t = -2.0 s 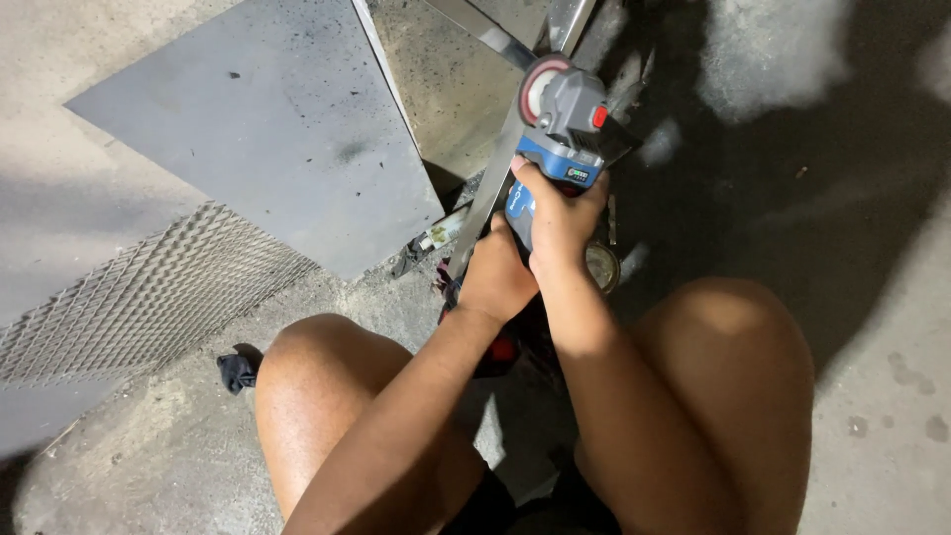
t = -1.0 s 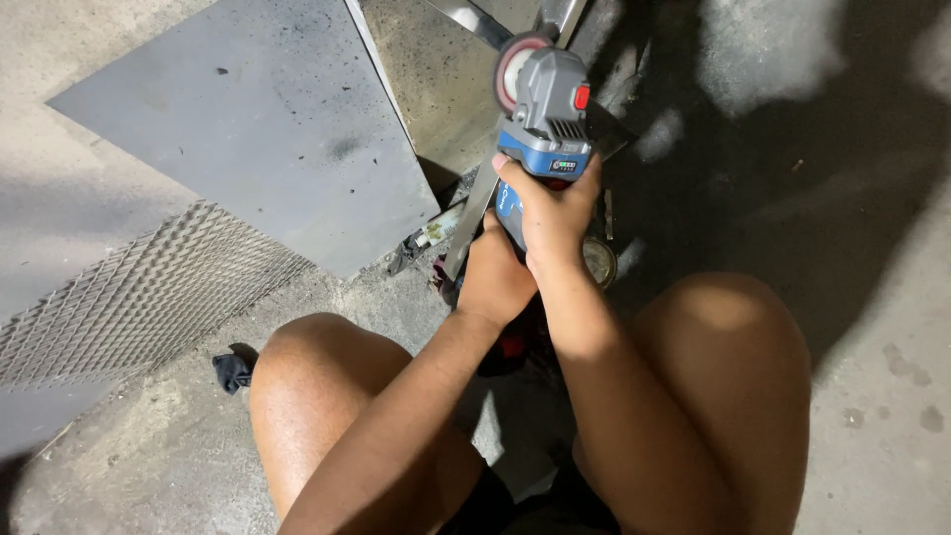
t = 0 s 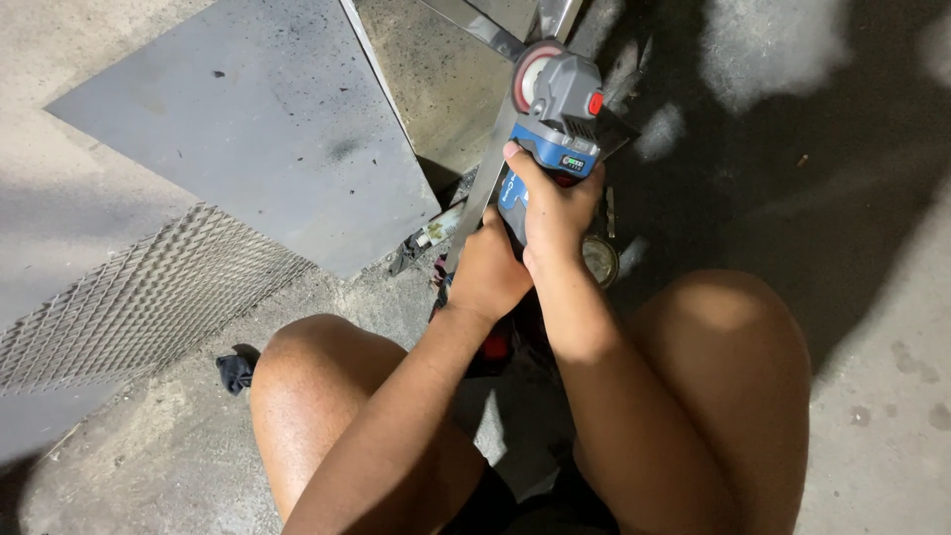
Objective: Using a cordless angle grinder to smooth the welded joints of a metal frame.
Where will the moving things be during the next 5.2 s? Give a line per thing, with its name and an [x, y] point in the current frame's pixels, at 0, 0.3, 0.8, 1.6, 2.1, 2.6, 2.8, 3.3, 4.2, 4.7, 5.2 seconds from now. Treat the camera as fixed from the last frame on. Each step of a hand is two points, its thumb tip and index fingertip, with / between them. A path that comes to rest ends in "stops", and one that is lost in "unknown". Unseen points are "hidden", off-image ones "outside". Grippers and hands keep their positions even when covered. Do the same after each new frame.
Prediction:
blue and grey cordless angle grinder: [528, 184] [524, 183] [525, 186] [537, 186] [536, 185] [532, 181] [535, 184] [527, 186] [521, 187] [505, 175] [518, 180]
left hand: [533, 251]/[496, 219] [536, 247]/[491, 210] [527, 251]/[487, 212] [537, 251]/[502, 217] [536, 249]/[500, 216] [535, 248]/[498, 216] [536, 252]/[498, 218] [537, 247]/[493, 210] [537, 250]/[490, 210] [544, 226]/[477, 185] [528, 250]/[482, 211]
right hand: [499, 145]/[556, 141] [484, 144]/[551, 129] [490, 152]/[549, 138] [516, 145]/[566, 153] [529, 145]/[568, 147] [516, 139]/[564, 134] [523, 142]/[564, 148] [493, 149]/[548, 131] [483, 154]/[541, 133] [450, 142]/[518, 107] [497, 142]/[543, 133]

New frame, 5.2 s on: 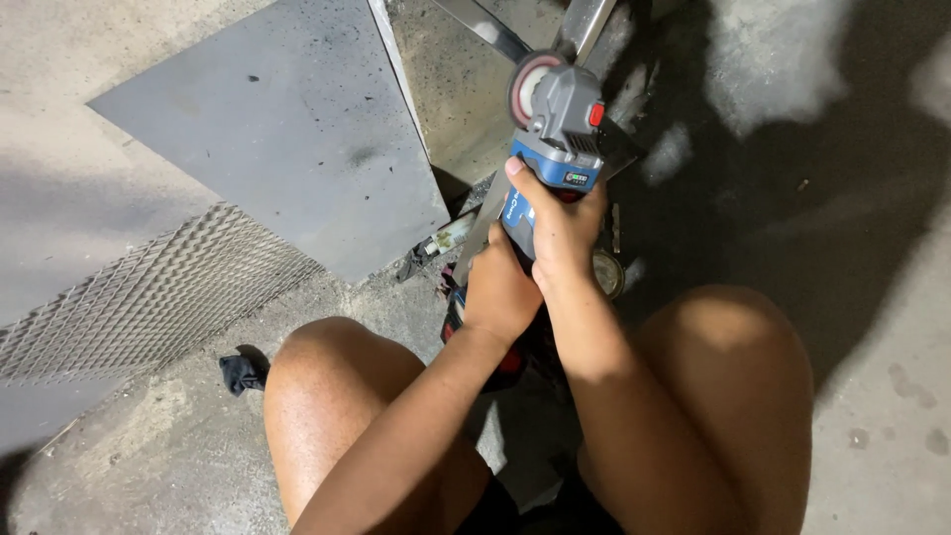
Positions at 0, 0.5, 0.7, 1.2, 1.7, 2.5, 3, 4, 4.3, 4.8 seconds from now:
blue and grey cordless angle grinder: [532, 198] [525, 191] [534, 194] [525, 187] [525, 187] [522, 193] [521, 197] [512, 195] stops
left hand: [539, 265]/[495, 225] [553, 247]/[495, 209] [539, 265]/[496, 224] [542, 250]/[493, 209] [541, 255]/[486, 210] [536, 255]/[488, 214] [546, 258]/[489, 213] [525, 252]/[481, 210] [523, 258]/[477, 216] [521, 254]/[469, 210]
right hand: [515, 161]/[559, 154] [477, 152]/[545, 126] [510, 157]/[558, 150] [481, 150]/[549, 126] [492, 153]/[552, 135] [498, 163]/[525, 154] [498, 165]/[524, 155] [471, 162]/[505, 142] [467, 162]/[502, 145] [462, 159]/[503, 138]

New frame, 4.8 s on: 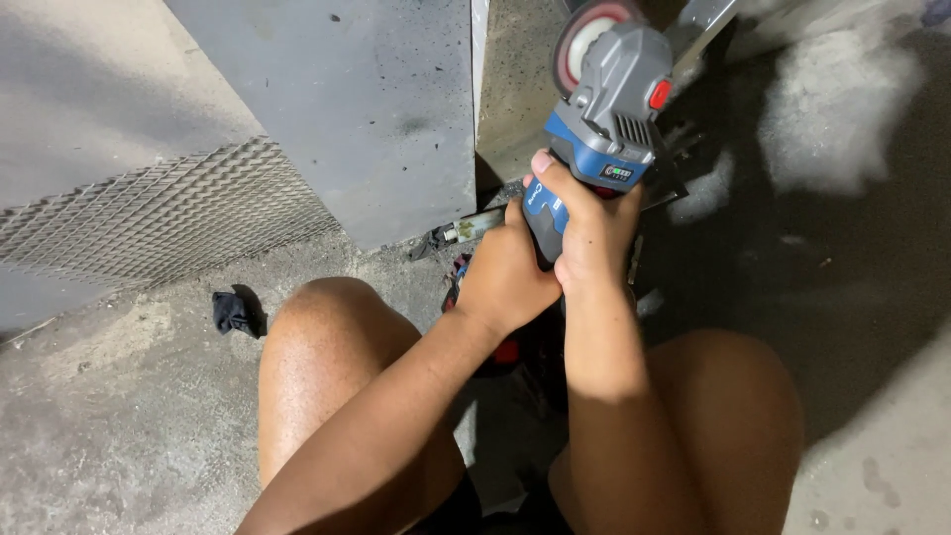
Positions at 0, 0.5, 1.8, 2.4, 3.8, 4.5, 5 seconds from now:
blue and grey cordless angle grinder: [565, 199] [573, 197] [581, 199] [591, 201] [580, 193] [598, 196] [593, 203]
left hand: [564, 260]/[519, 204] [560, 265]/[524, 210] [564, 263]/[536, 216] [564, 262]/[541, 221] [561, 252]/[528, 202] [565, 259]/[540, 210] [564, 263]/[537, 221]
right hand: [539, 151]/[581, 141] [560, 153]/[602, 153] [570, 153]/[607, 154] [586, 163]/[613, 173] [574, 141]/[610, 139] [600, 154]/[639, 159] [601, 164]/[639, 167]

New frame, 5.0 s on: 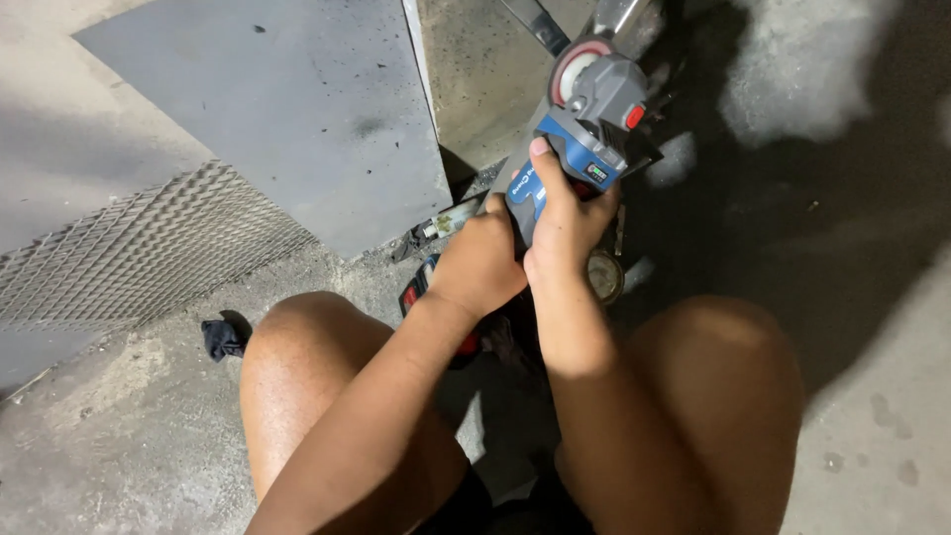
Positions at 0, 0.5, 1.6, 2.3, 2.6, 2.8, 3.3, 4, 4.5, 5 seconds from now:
blue and grey cordless angle grinder: [542, 186] [537, 189] [514, 169] [507, 175] [533, 208] [529, 202] [475, 191] [492, 195] [485, 196] [669, 266]
left hand: [522, 251]/[493, 211] [523, 254]/[489, 208] [535, 249]/[470, 198] [544, 247]/[465, 190] [546, 287]/[487, 227] [541, 281]/[484, 226] [518, 263]/[448, 210] [534, 267]/[454, 214] [536, 292]/[453, 222] [741, 406]/[694, 325]
right hand: [540, 145]/[583, 141] [526, 140]/[579, 135] [463, 125]/[550, 98] [437, 133]/[540, 84] [490, 165]/[577, 137] [489, 157]/[568, 135] [389, 151]/[500, 75] [417, 142]/[524, 95] [383, 157]/[503, 81] [608, 59]/[613, 29]

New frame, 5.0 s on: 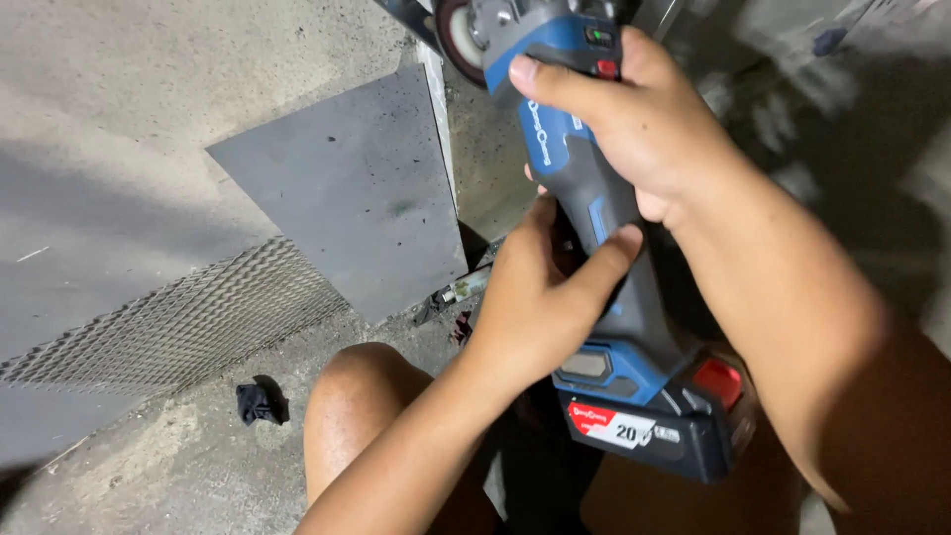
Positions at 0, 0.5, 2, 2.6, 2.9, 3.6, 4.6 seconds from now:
blue and grey cordless angle grinder: [580, 178] [587, 198] [628, 209] [620, 215] [618, 212] [620, 222] [630, 245]
left hand: [623, 242]/[606, 220] [640, 253]/[618, 225] [653, 248]/[635, 243] [660, 270]/[616, 251] [660, 265]/[619, 243] [664, 263]/[625, 240] [679, 280]/[628, 262]
right hand: [530, 78]/[538, 71] [526, 93]/[523, 94] [591, 145]/[619, 135] [582, 159]/[614, 136] [582, 153]/[609, 135] [577, 168]/[631, 138] [578, 196]/[637, 159]

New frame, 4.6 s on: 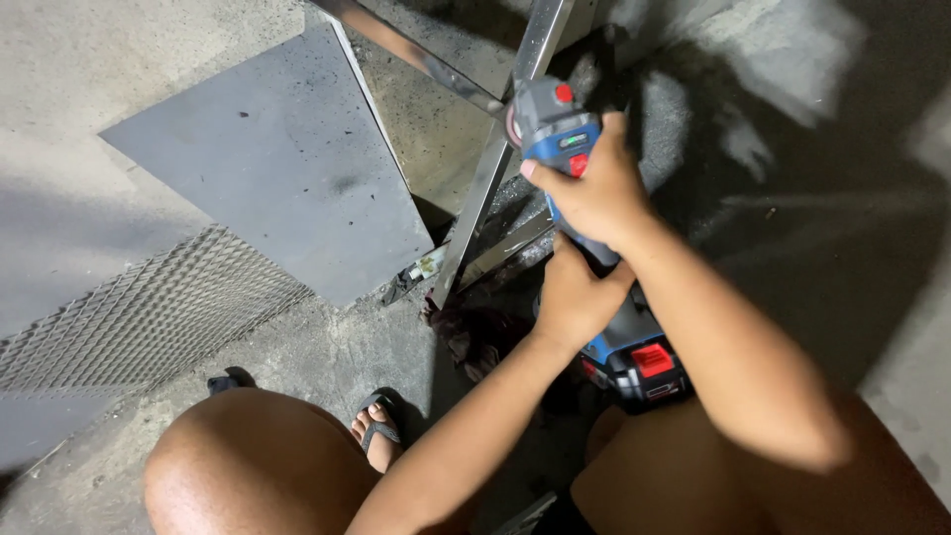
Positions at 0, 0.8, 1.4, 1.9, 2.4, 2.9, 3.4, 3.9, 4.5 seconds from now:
blue and grey cordless angle grinder: [585, 223] [565, 198] [562, 195] [545, 180] [540, 212] [536, 214] [537, 213] [538, 219] [529, 222]
left hand: [636, 259]/[586, 242] [595, 244]/[574, 234] [593, 241]/[570, 224] [587, 234]/[551, 209] [571, 267]/[525, 242] [535, 278]/[502, 253] [535, 273]/[502, 247] [529, 279]/[500, 250] [524, 278]/[492, 250]
right hand: [526, 172]/[590, 128] [551, 108]/[545, 113] [545, 105]/[538, 109] [523, 85]/[507, 93] [507, 145]/[562, 130] [517, 167]/[551, 174] [530, 165]/[557, 173] [528, 172]/[539, 188] [507, 176]/[533, 178]

